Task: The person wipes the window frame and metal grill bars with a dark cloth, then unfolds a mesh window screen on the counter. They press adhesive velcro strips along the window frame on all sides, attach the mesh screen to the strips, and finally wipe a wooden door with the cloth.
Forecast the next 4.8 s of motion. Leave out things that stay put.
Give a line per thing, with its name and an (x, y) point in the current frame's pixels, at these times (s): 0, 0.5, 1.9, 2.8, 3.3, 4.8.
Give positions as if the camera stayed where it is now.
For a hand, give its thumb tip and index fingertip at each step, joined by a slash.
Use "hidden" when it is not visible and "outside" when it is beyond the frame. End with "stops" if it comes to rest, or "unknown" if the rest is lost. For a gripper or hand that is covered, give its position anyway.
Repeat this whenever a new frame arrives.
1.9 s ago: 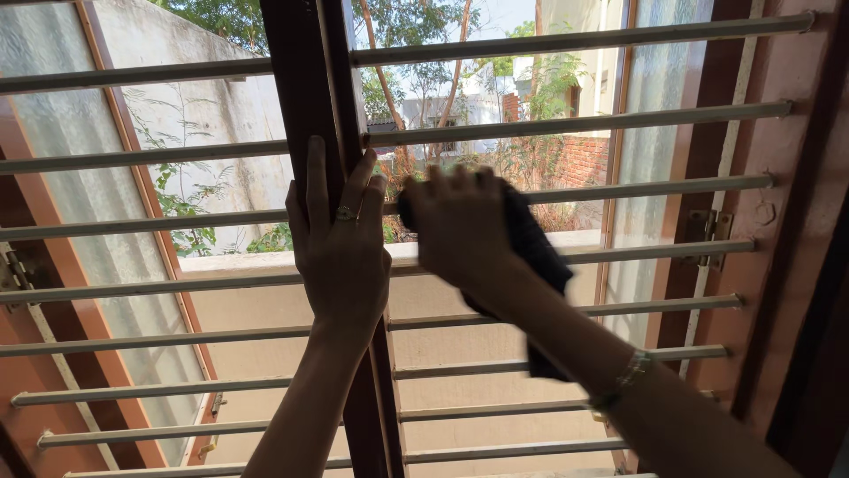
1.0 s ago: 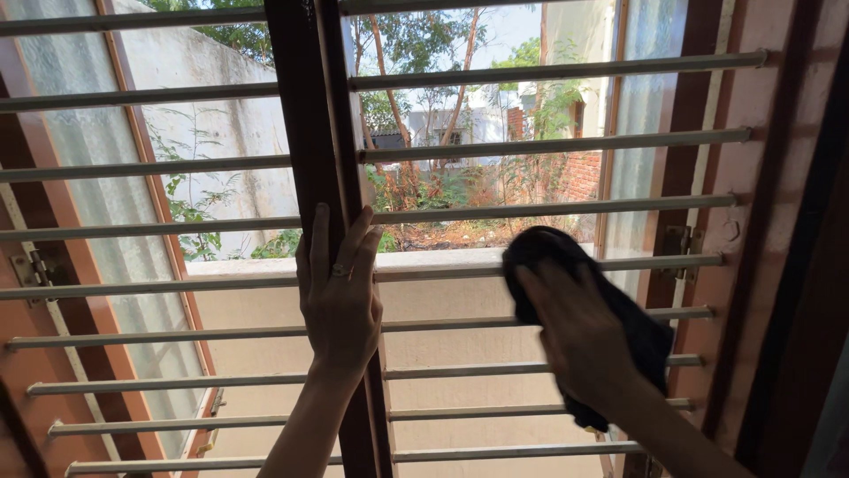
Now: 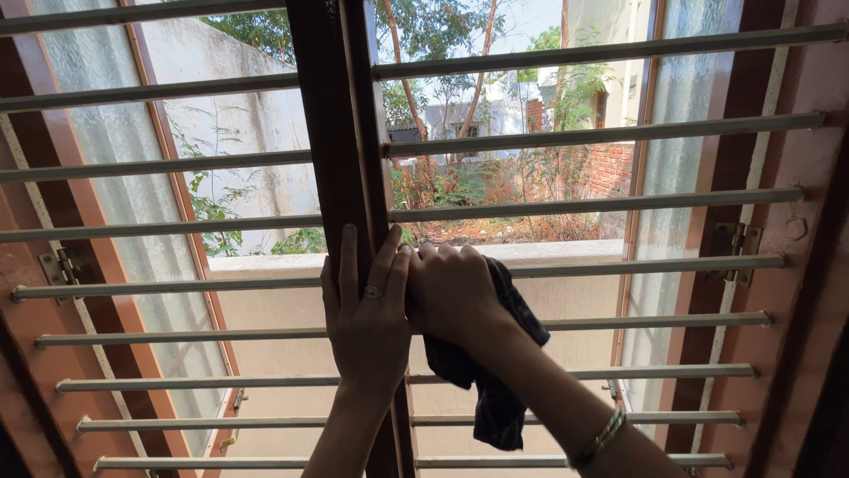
dark checked cloth: (491, 343) (746, 355) (492, 363) (491, 386) (596, 386) (620, 400)
left hand: (402, 276)/(400, 251) (392, 277)/(398, 257) (401, 311)/(408, 289) (411, 311)/(410, 295) (394, 308)/(401, 291) (410, 353)/(410, 339)
right hand: (405, 288)/(420, 262) (677, 272)/(693, 251) (471, 393)/(451, 322) (426, 354)/(427, 308) (560, 340)/(570, 309) (591, 405)/(579, 363)

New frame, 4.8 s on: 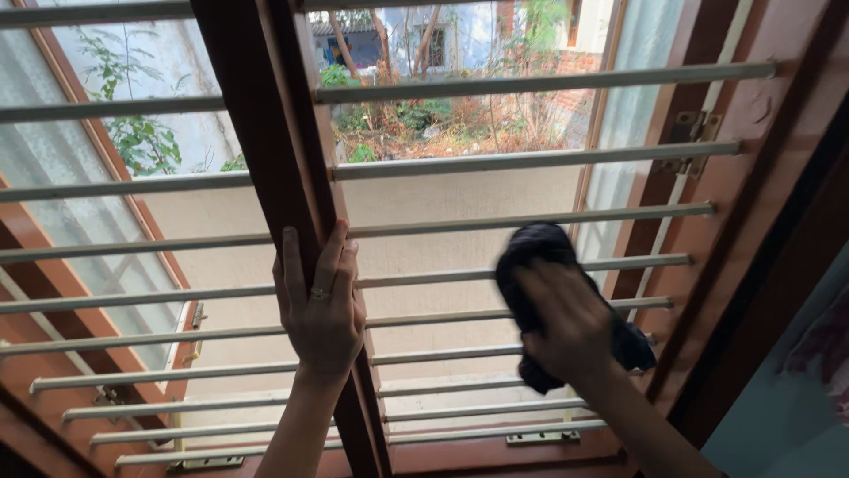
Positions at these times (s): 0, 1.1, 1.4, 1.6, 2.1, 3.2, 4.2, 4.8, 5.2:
dark checked cloth: (557, 299) (481, 333) (625, 333) (569, 316) (628, 323) (435, 388) (488, 371) (491, 390) (429, 416)
left hand: (351, 260)/(351, 246) (347, 254)/(346, 239) (344, 286)/(355, 265) (352, 288)/(357, 268) (350, 284)/(355, 264) (361, 298)/(362, 277) (348, 312)/(361, 313) (365, 314)/(370, 316) (375, 318)/(373, 317)
right hand: (531, 305)/(522, 266) (460, 292)/(450, 266) (607, 273)/(610, 255) (481, 306)/(476, 280) (619, 274)/(606, 248) (391, 334)/(395, 315) (482, 317)/(473, 311) (474, 416)/(436, 365) (376, 380)/(394, 362)

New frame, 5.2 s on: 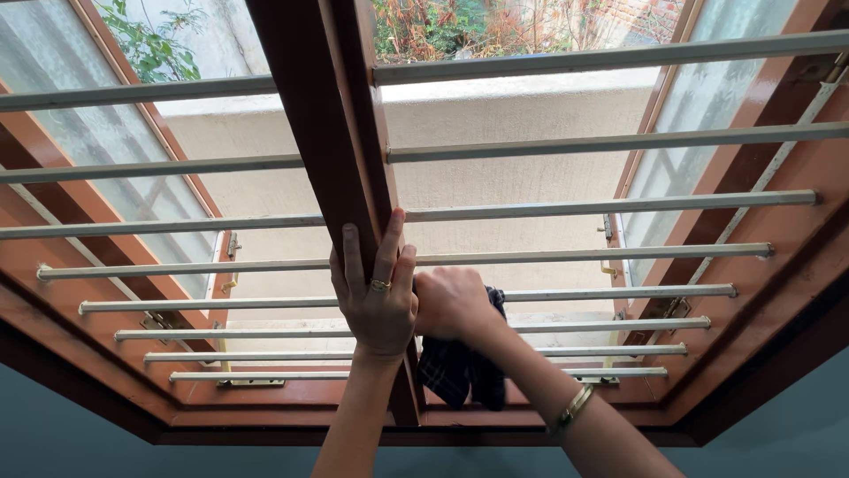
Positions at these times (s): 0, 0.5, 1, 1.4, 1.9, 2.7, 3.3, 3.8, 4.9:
dark checked cloth: (464, 356) (651, 344) (491, 339) (672, 341) (544, 349) (493, 351) (584, 357) (658, 337) (509, 394)
left hand: (411, 253)/(409, 253) (401, 246)/(405, 251) (407, 248)/(406, 252) (400, 245)/(402, 253) (398, 274)/(411, 252) (410, 271)/(414, 253) (391, 278)/(412, 255) (396, 275)/(413, 249) (423, 291)/(423, 280)
right hand: (410, 317)/(429, 301) (624, 288)/(634, 286) (438, 314)/(427, 293) (658, 291)/(654, 269) (528, 374)/(502, 329) (442, 348)/(432, 320) (517, 355)/(502, 331) (643, 343)/(627, 303) (486, 375)/(499, 356)

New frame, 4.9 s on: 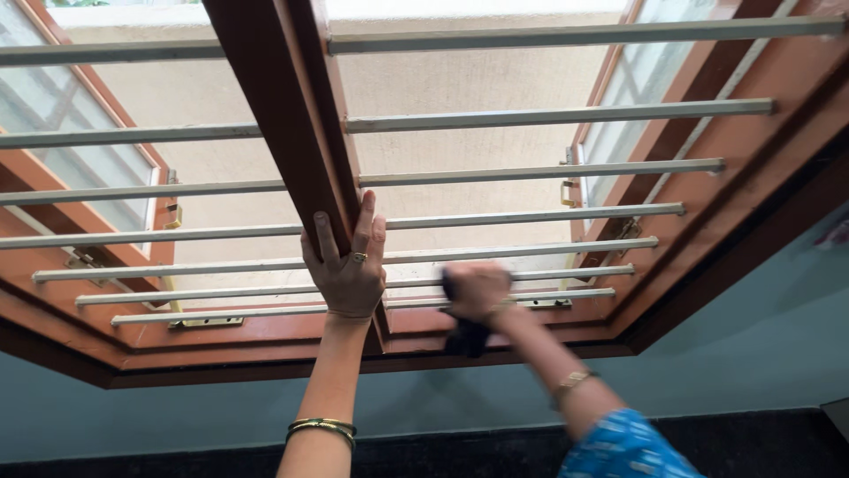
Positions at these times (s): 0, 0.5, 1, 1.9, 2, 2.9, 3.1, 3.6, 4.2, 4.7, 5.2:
dark checked cloth: (468, 319) (525, 308) (594, 294) (433, 346) (458, 343) (431, 344) (430, 348) (470, 335) (507, 347) (548, 347) (585, 351)
left hand: (379, 220)/(380, 208) (379, 222)/(381, 208) (380, 220)/(380, 207) (383, 223)/(383, 209) (383, 221)/(382, 207) (375, 229)/(379, 211) (378, 226)/(381, 210) (380, 224)/(380, 210) (439, 275)/(470, 228) (469, 297)/(483, 230) (471, 293)/(484, 229)
right hand: (446, 303)/(459, 284) (469, 296)/(455, 283) (590, 281)/(575, 251) (399, 318)/(397, 301) (440, 320)/(439, 303) (405, 373)/(393, 302) (405, 346)/(393, 284) (441, 350)/(429, 297) (493, 344)/(477, 310) (527, 338)/(529, 303) (582, 348)/(583, 316)

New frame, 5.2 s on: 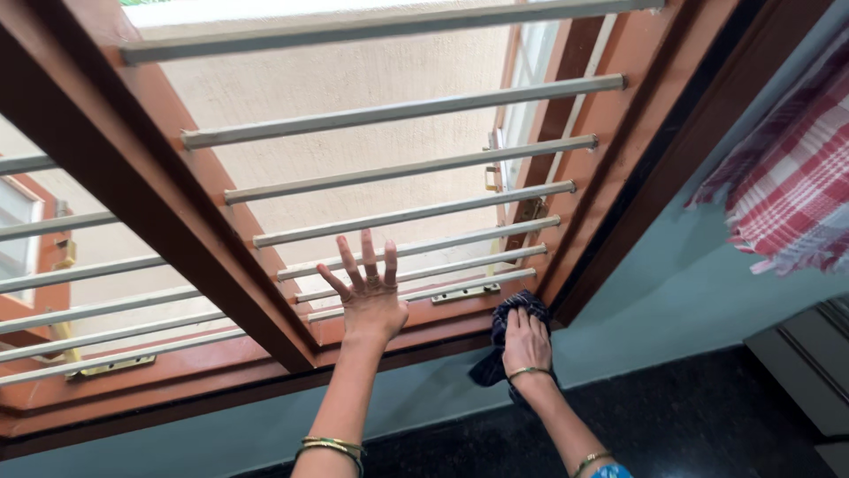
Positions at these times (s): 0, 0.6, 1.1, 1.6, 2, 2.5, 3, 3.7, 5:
dark checked cloth: (515, 335) (528, 317) (441, 372) (511, 338) (344, 401) (341, 370) (404, 403) (521, 459) outside
left hand: (393, 295)/(392, 229) (392, 299)/(392, 234) (393, 303)/(391, 233) (394, 314)/(400, 235) (341, 322)/(350, 270) (270, 421)/(272, 392) (321, 442)/(329, 418) (406, 444)/(407, 461) outside
right hand: (512, 332)/(510, 301) (507, 306)/(506, 272) (381, 382)/(367, 362) (470, 334)/(469, 324) (339, 386)/(315, 365) (346, 356)/(337, 323) (428, 388)/(411, 379) (545, 434)/(549, 429) outside

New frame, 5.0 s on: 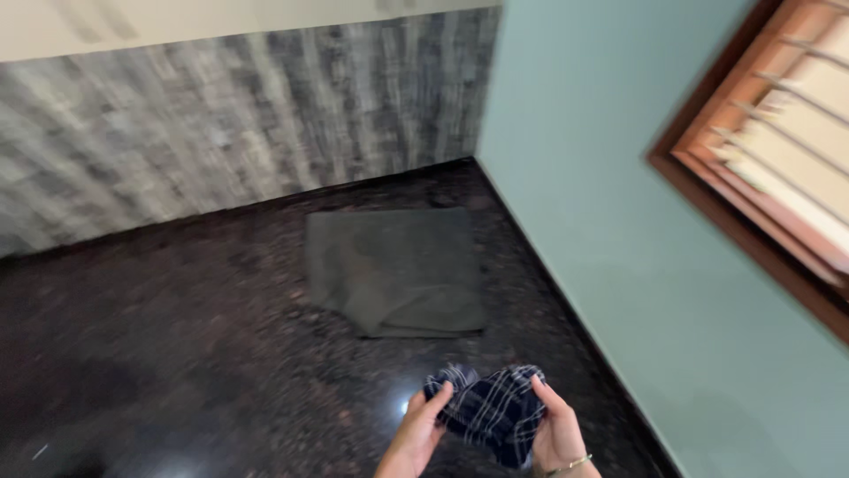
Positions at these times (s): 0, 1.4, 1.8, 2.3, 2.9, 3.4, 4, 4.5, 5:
dark checked cloth: (488, 409) outside outside outside outside hidden hidden hidden hidden
left hand: (449, 378)/(459, 378) outside outside outside outside (123, 302)/(123, 315) (301, 246)/(299, 260) (378, 276)/(377, 274) (388, 318)/(389, 317)
right hand: (530, 377)/(515, 376) outside outside outside (18, 428)/(31, 418) (220, 374)/(227, 375) (369, 303)/(369, 305) (439, 327)/(443, 327) (466, 342)/(487, 335)

